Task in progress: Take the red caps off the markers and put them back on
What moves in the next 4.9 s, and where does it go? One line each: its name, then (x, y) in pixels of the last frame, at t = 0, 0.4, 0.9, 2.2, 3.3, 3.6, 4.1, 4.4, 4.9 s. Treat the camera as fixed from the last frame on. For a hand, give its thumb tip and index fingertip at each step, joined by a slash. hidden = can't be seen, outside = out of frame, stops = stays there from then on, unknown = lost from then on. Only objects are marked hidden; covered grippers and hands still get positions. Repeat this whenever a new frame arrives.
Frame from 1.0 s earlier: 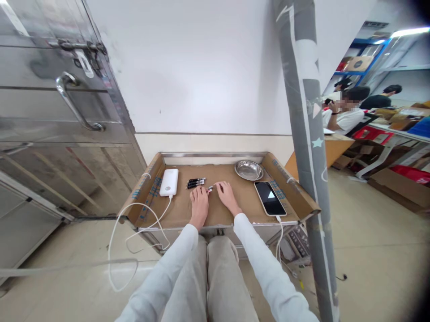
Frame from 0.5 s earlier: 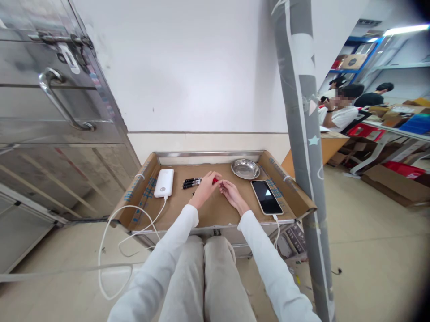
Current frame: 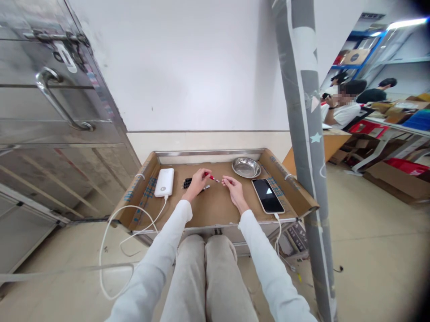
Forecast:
black-capped marker: (204, 189) hidden hidden (210, 178) (215, 183) stops
black-capped marker: (187, 186) (187, 186) (187, 186) (187, 186) (187, 186) (187, 186) (192, 183) (191, 185) (208, 188)
left hand: (209, 175)/(211, 173) (211, 183)/(214, 182) (213, 182)/(214, 182) (202, 175)/(202, 173) (217, 191)/(218, 191) (210, 186)/(209, 185) (196, 186)/(196, 182) (192, 189)/(192, 186) (210, 191)/(210, 190)
right hand: (224, 181)/(223, 178) (215, 186)/(212, 185) (220, 183)/(217, 183) (222, 184)/(220, 182) (220, 188)/(218, 179) (220, 190)/(217, 185) (224, 186)/(221, 185) (220, 188)/(216, 186) (218, 182)/(213, 183)

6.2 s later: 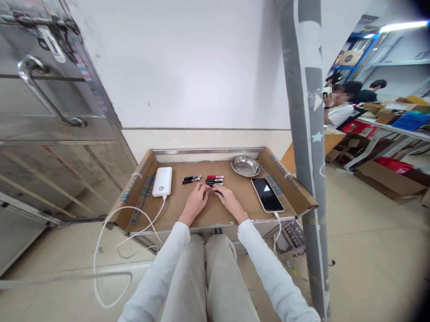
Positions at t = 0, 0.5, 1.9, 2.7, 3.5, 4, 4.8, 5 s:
black-capped marker: (191, 181) (191, 181) (215, 184) stops
black-capped marker: (192, 178) (192, 178) (192, 178) (192, 178) (192, 178) (193, 177) (211, 182) (209, 183)
left hand: (207, 192)/(210, 188) (210, 187)/(210, 186) (218, 186)/(216, 181) (210, 191)/(213, 190) (209, 189)/(210, 188) (193, 179)/(192, 176) (209, 177)/(207, 172) (202, 180)/(201, 177)
right hand: (216, 193)/(210, 191) (222, 187)/(218, 186) (222, 185)/(218, 187) (217, 190)/(215, 189) (221, 189)/(215, 190) (225, 189)/(220, 189) (222, 185)/(218, 183) (221, 186)/(220, 183)

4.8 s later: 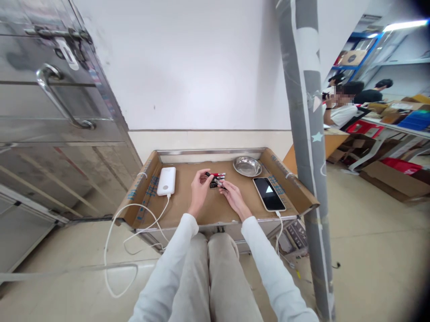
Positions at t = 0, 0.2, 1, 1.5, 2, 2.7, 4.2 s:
black-capped marker: (214, 179) (212, 181) (217, 187) (215, 188) (219, 188) (216, 190) (217, 187)
left hand: (212, 176)/(209, 171) (205, 180)/(204, 177) (224, 199)/(225, 195) (209, 193)/(212, 188) (218, 194)/(219, 194) (211, 193)/(212, 190) (196, 183)/(196, 183)
right hand: (224, 184)/(220, 182) (223, 186)/(222, 182) (226, 184)/(224, 180) (220, 192)/(215, 183) (228, 195)/(224, 195) (220, 193)/(217, 191) (231, 183)/(228, 183)

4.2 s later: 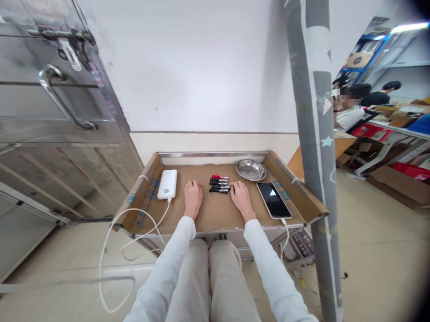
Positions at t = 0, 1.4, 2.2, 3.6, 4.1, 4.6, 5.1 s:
black-capped marker: (219, 191) (218, 189) (218, 189) (200, 180) (196, 181) stops
left hand: (198, 186)/(198, 186) (214, 187)/(215, 184) (215, 189)/(217, 187) (204, 183)/(204, 181) (212, 192)/(217, 189) (217, 193)/(219, 193) (218, 192)/(222, 187)
right hand: (234, 188)/(231, 187) (225, 187)/(222, 186) (226, 190)/(222, 187) (228, 191)/(223, 182) (228, 191)/(227, 190) (223, 193)/(221, 193) (229, 189)/(227, 188)

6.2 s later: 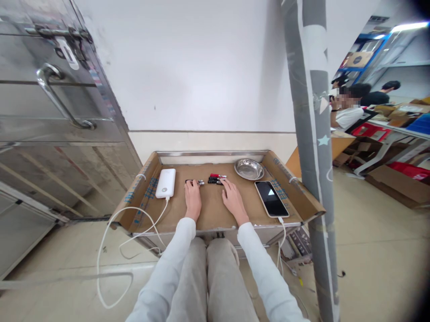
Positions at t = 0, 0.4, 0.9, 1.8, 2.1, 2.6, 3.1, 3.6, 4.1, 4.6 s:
black-capped marker: (216, 182) (216, 182) (218, 181) (218, 181) (219, 182) (215, 186) (196, 185) stops
left hand: (198, 185)/(199, 184) (201, 182)/(202, 180) (214, 186)/(216, 184) (217, 186)/(220, 185) (219, 188)/(222, 182) (215, 188)/(216, 185) (198, 187)/(201, 183) (210, 188)/(212, 188) (216, 184)/(218, 185) (218, 184)/(222, 182)

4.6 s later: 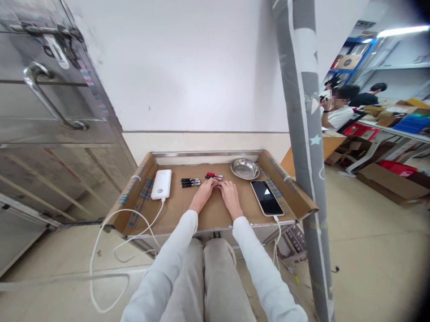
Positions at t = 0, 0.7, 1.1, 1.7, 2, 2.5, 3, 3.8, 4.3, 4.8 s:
red-capped marker: (214, 174) (214, 174) (214, 174) (214, 174) (214, 174) (214, 174) (214, 174) (215, 175) (216, 189) (206, 188)
black-capped marker: (214, 178) (212, 189) (210, 187) (193, 189) stops
left hand: (214, 185)/(218, 183) (214, 190)/(213, 190) (213, 189)/(213, 186) (199, 187)/(199, 185) (202, 188)/(204, 185) (211, 183)/(213, 183) (213, 183)/(215, 184) (212, 183)/(218, 178) (218, 190)/(217, 188) (208, 188)/(208, 185)
right hand: (220, 187)/(219, 186) (222, 188)/(219, 186) (220, 188)/(218, 185) (216, 183)/(212, 177) (215, 181)/(211, 179) (221, 182)/(219, 181) (221, 183)/(217, 183) (219, 184)/(215, 184) (227, 186)/(220, 185) (215, 194)/(213, 179)

